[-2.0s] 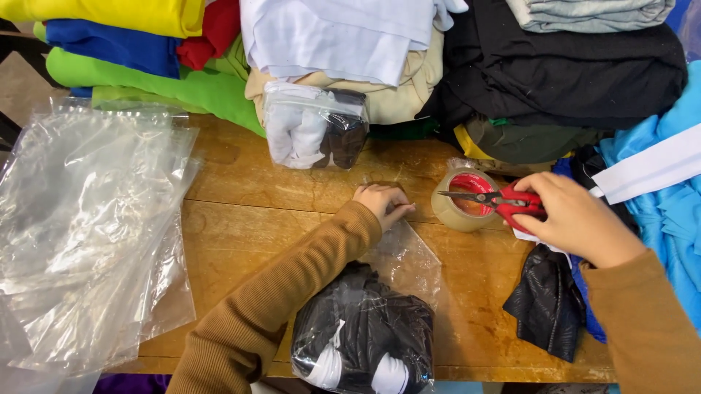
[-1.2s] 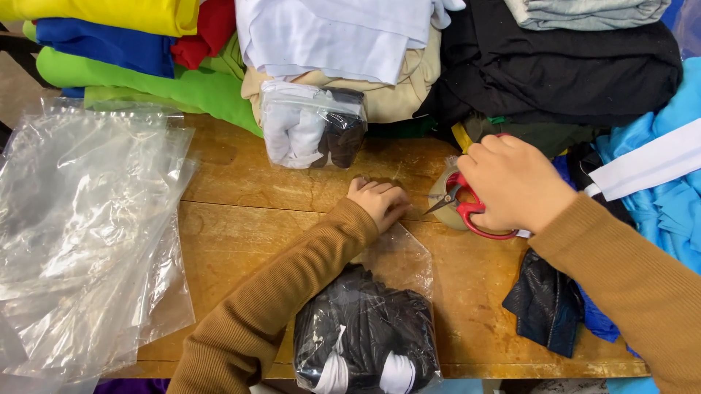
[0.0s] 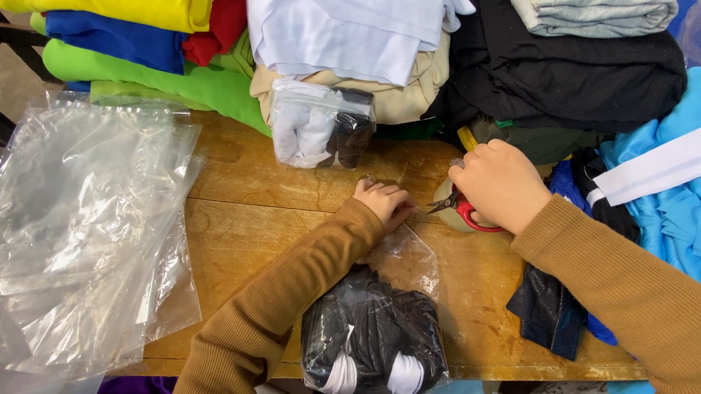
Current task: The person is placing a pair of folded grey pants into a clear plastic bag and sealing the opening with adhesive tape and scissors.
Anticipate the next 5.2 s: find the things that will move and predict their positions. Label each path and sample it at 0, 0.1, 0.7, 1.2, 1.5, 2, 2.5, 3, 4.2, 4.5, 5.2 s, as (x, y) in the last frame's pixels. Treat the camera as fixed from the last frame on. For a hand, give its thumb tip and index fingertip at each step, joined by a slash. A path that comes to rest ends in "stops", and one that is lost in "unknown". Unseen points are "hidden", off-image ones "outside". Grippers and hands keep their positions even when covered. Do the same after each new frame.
red-handled scissors: (458, 201) (458, 201) (458, 201) (457, 201) (457, 200) (471, 189) (460, 201) (455, 200) (452, 200) (452, 200) (468, 185)
left hand: (414, 211)/(406, 205) (414, 211)/(405, 205) (413, 211)/(406, 206) (414, 212)/(406, 206) (413, 212)/(405, 205) (413, 209)/(406, 206) (412, 212)/(405, 204) (413, 212)/(404, 205) (413, 211)/(405, 205) (413, 211)/(406, 205) (402, 187)/(399, 186)
right hand: (475, 214)/(466, 175) (475, 213)/(466, 175) (478, 210)/(467, 179) (474, 208)/(461, 177) (476, 212)/(462, 176) (493, 195)/(488, 169) (473, 215)/(467, 173) (470, 214)/(462, 177) (471, 209)/(461, 178) (469, 207)/(459, 180) (475, 207)/(490, 163)

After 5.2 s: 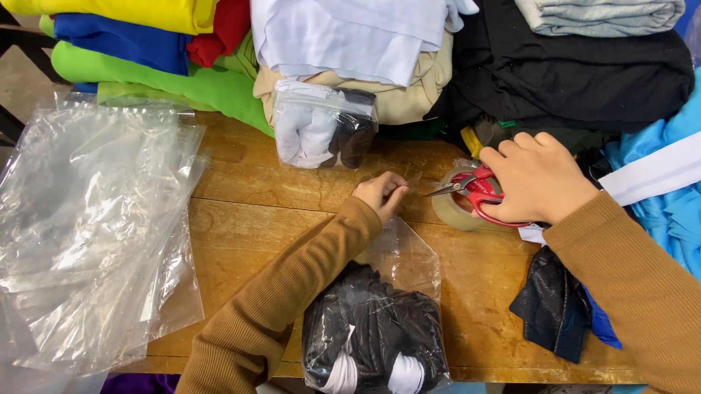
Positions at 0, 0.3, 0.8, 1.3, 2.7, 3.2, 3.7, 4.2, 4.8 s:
red-handled scissors: (471, 186) (504, 174) (529, 222) (577, 242) (577, 242) (577, 242) (577, 242) (560, 225) (640, 214)
left hand: (405, 188)/(403, 187) (404, 186)/(402, 184) (406, 186)/(406, 183) (428, 186)/(423, 171) (419, 216)/(413, 195) (417, 215)/(413, 196) (422, 221)/(413, 200) (441, 211)/(433, 209) (433, 208)/(432, 205)
right hand: (479, 208)/(494, 164) (498, 191)/(526, 162) (513, 234)/(545, 230) (454, 207)/(468, 181) (486, 183)/(499, 182) (487, 183)/(502, 174) (512, 194)/(529, 186) (512, 258)/(546, 236) (572, 237)/(612, 225)

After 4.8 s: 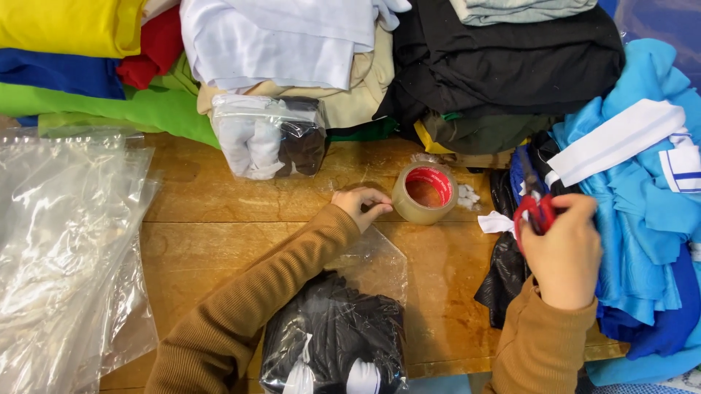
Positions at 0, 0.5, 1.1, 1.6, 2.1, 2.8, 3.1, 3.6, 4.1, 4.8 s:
red-handled scissors: (532, 202) (410, 195) (411, 202) (426, 197) (435, 198) (445, 212) (443, 211) (443, 212) (444, 213) (491, 257)
roll of clear tape with red core: (425, 193) (425, 193) (405, 194) (414, 189) (421, 193) (431, 204) (433, 203) (435, 202) (437, 202) (426, 195)
crumpled wad of clear tape: hidden hidden (383, 165) (383, 165) (386, 171) (397, 163) (397, 164) (398, 159) (398, 162) (389, 160)
left hand: (392, 207)/(391, 205) (388, 207)/(386, 204) (367, 213)/(367, 213) (350, 209)/(349, 208) (378, 212)/(374, 210) (378, 210)/(376, 210) (380, 209)/(380, 210) (386, 202)/(388, 205) (386, 200)/(386, 204) (385, 204)/(382, 207)
right hand: (525, 222)/(560, 206) (415, 214)/(429, 190) (421, 218)/(422, 190) (438, 215)/(436, 183) (445, 221)/(443, 187) (453, 230)/(449, 200) (452, 232)/(448, 201) (451, 233)/(448, 202) (449, 233)/(448, 203) (487, 277)/(514, 255)

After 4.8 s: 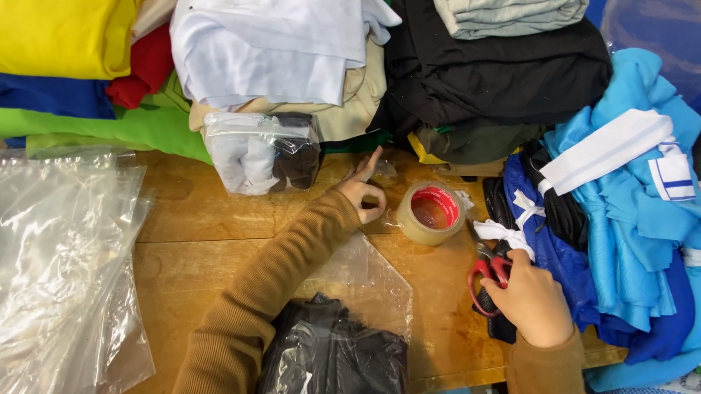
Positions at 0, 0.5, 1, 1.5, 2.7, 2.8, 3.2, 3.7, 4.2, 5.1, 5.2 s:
red-handled scissors: (489, 263) (490, 262) (490, 262) (490, 262) (503, 256) (500, 252) (424, 209) (383, 204) (378, 212) stops
crumpled wad of clear tape: (384, 169) hidden hidden hidden (401, 155) stops
left hand: (381, 212)/(379, 215) (382, 211)/(381, 210) (381, 210)/(383, 208) (381, 210)/(382, 209) (367, 219)/(364, 220) (363, 219)/(362, 219) (359, 210)/(357, 207) (362, 207)/(358, 201) stops
right hand: (486, 282)/(511, 259) (391, 172)/(390, 177) (397, 141)/(397, 155) (387, 151)/(388, 166) (499, 278)/(519, 256) (506, 276)/(517, 242) (444, 228)/(431, 190) (398, 209)/(380, 176) (387, 205)/(382, 186) (391, 202)/(388, 185) (391, 202)/(388, 186)

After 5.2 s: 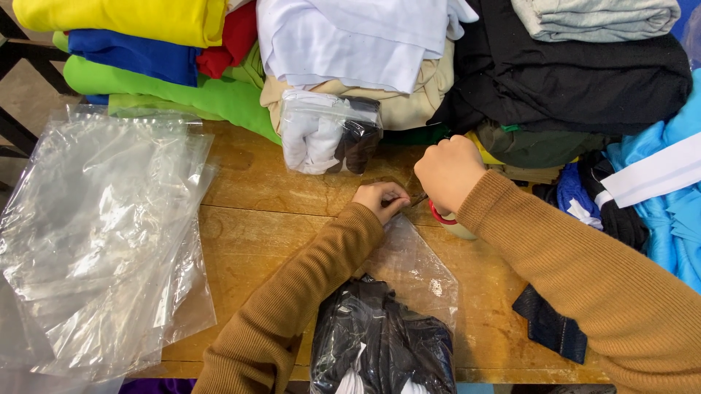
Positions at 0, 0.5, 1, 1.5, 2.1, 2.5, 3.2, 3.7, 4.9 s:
red-handled scissors: (432, 204) (432, 201) (433, 199) (440, 201) (442, 215) (430, 223) (436, 225) (474, 244) (552, 247)
left hand: (411, 200)/(408, 197) (410, 201)/(407, 198) (410, 201)/(407, 197) (409, 198)/(405, 196) (409, 199)/(404, 195) (408, 198)/(403, 194) (404, 197)/(401, 193) (400, 191)/(400, 193) (426, 218)/(417, 194)
right hand: (444, 198)/(442, 182) (447, 194)/(445, 181) (444, 191)/(444, 180) (455, 208)/(441, 176) (456, 214)/(446, 188) (442, 207)/(440, 197) (448, 207)/(445, 199) (482, 256)/(489, 231) (444, 214)/(441, 212)

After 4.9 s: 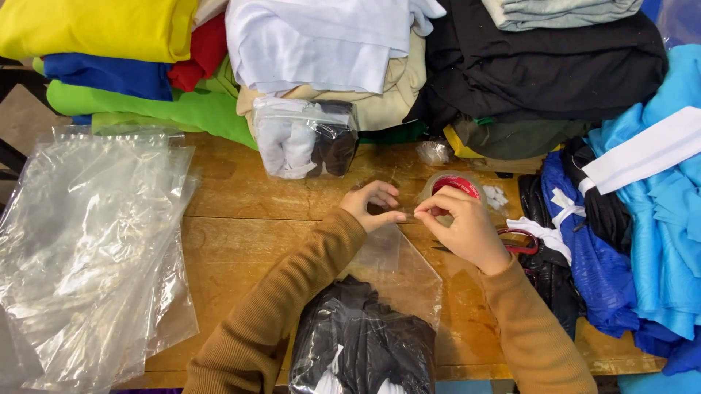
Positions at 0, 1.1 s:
left hand: (405, 219)/(396, 195) (392, 204)/(392, 197)
right hand: (420, 214)/(416, 212) (475, 204)/(461, 205)

